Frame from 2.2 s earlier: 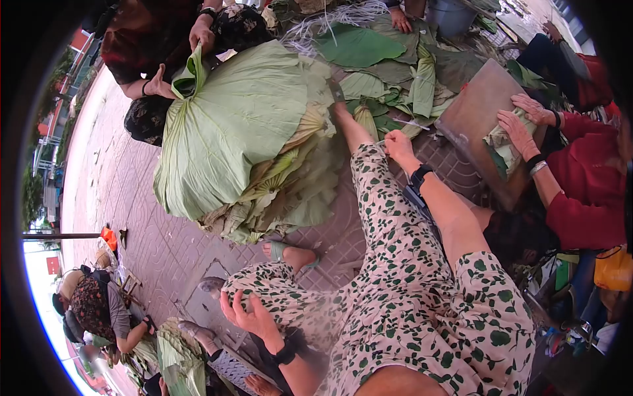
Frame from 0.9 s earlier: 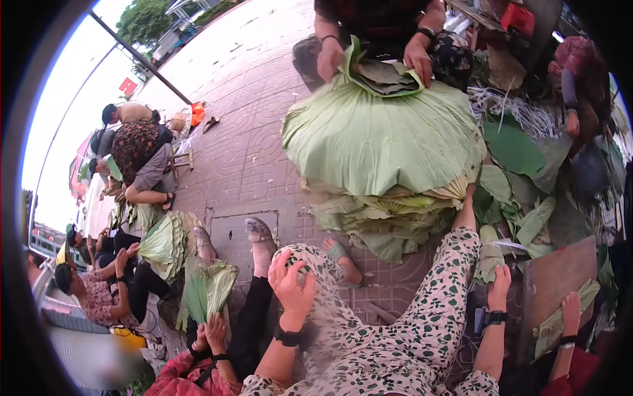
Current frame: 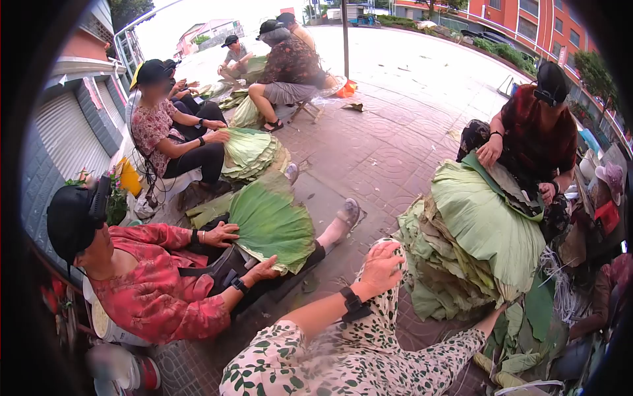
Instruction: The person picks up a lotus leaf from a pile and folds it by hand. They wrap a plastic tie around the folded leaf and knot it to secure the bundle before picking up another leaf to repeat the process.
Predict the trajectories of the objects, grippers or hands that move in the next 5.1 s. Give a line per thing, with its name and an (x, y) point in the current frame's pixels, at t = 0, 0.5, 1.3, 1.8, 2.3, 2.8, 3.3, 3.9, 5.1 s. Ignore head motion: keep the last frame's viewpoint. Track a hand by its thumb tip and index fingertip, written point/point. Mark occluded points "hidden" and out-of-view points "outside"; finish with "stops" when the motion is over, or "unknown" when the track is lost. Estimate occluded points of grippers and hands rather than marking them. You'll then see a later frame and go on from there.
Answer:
lotus leaf bundle: (509, 382) (509, 382) outside (453, 329) (462, 281) (418, 277) (440, 297) stops
white plastic tie: (526, 386) (519, 388) (507, 392) (433, 301) (419, 291) (414, 287) (442, 293) (444, 295) (446, 300)

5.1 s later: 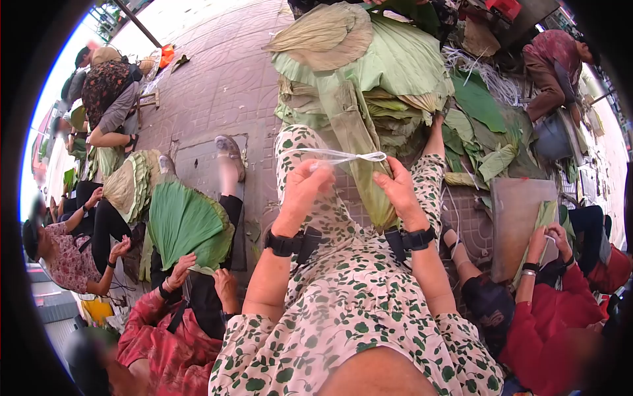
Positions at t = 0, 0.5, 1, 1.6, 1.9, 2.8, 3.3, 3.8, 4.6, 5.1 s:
lotus leaf bundle: (358, 148) (347, 160) (360, 158) (369, 151) (366, 162) (421, 200) (403, 205) (354, 150) stops
white plastic tie: (351, 156) (349, 174) (340, 164) (359, 138) (360, 155) (424, 194) (513, 166) (455, 243) hidden hidden
left hand: (323, 166)/(329, 171) (320, 162)/(329, 168) (287, 157)/(294, 158) (367, 182)/(359, 165) (366, 194)/(359, 175) (395, 223)/(392, 197) (373, 224)/(375, 199) (344, 177)/(350, 167) (351, 174)/(361, 167) (359, 181)/(362, 169)
right hand: (376, 177)/(376, 158) (370, 189)/(369, 168) (381, 185)/(380, 165) (379, 174)/(378, 156) (390, 171)/(397, 156) (493, 175)/(493, 176) (522, 209)/(521, 208) (453, 264)/(451, 268) (374, 187)/(383, 166) (403, 182)/(405, 167)

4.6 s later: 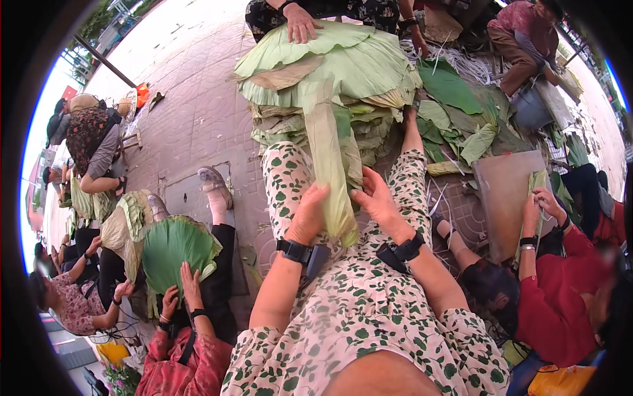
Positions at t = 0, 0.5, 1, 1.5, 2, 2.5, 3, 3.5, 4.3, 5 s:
lotus leaf bundle: (331, 163) (330, 160) (335, 163) (341, 171) (362, 160) (352, 159) (331, 158) (340, 149) (342, 152) (552, 151)
left hand: (326, 186)/(336, 177) (336, 190)/(339, 178) (330, 189)/(332, 177) (328, 185)/(334, 177) (357, 210)/(337, 173) (327, 183)/(329, 175) (321, 184)/(325, 174) (329, 190)/(331, 180) (333, 189)/(331, 176) (326, 194)/(332, 182)
right hand: (352, 194)/(359, 171) (380, 183)/(380, 168) (384, 184)/(373, 173) (380, 190)/(377, 174) (381, 180)/(384, 165) (383, 180)/(383, 167) (376, 187)/(372, 176) (399, 176)/(379, 170) (374, 191)/(366, 178) (577, 203)/(582, 189)

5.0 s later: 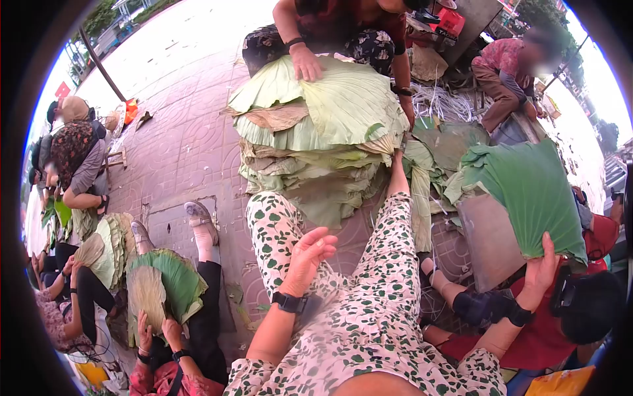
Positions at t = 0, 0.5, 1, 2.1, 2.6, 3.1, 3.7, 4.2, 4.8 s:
lotus leaf bundle: (524, 196) (543, 192) (500, 57) (296, 105) stops
left hand: (321, 241)/(325, 229) (320, 247)/(324, 234) (319, 246)/(323, 234) (326, 250)/(328, 237) (333, 248)/(334, 236) (277, 216)/(269, 201) (278, 219)/(264, 201) (275, 217)/(261, 200) (277, 214)/(264, 197)
right hand: (547, 236)/(552, 223) (573, 240)/(579, 224) (523, 67)/(521, 58) (323, 132)/(325, 113) (385, 224)/(385, 213) (387, 223)/(386, 215) (415, 210)/(413, 206) (426, 235)/(432, 233) (413, 239)/(422, 237)

